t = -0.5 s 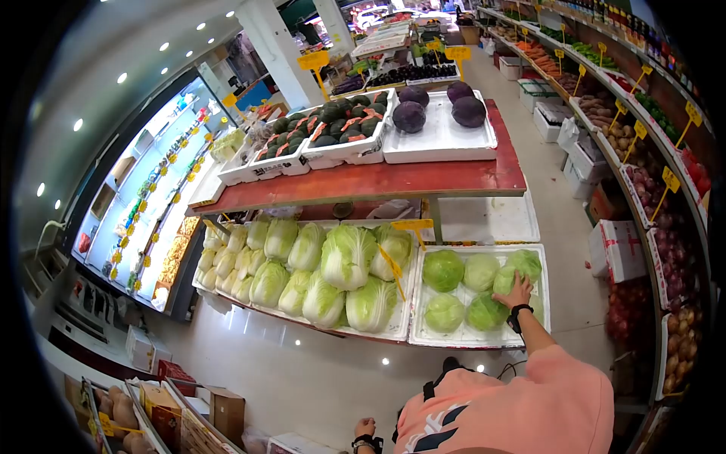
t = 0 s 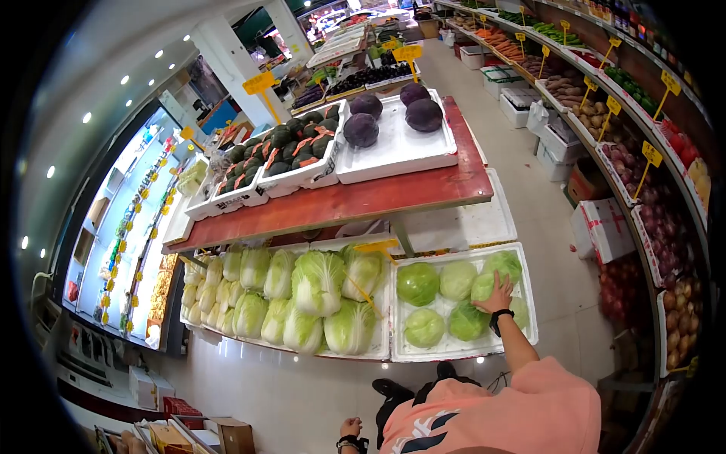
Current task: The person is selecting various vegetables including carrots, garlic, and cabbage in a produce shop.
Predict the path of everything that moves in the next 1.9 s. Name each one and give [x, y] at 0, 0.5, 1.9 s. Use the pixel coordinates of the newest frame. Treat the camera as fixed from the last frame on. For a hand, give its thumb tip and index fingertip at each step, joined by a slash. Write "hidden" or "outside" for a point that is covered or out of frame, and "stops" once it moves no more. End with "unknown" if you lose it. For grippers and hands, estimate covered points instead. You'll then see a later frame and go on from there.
pale green round cabbage: [487, 288] [478, 292] [459, 304]
left hand: [357, 419]/[358, 420] [366, 425]/[366, 426] [313, 386]/[315, 387]
right hand: [476, 305]/[498, 270] [475, 304]/[493, 271] [383, 347]/[386, 333]

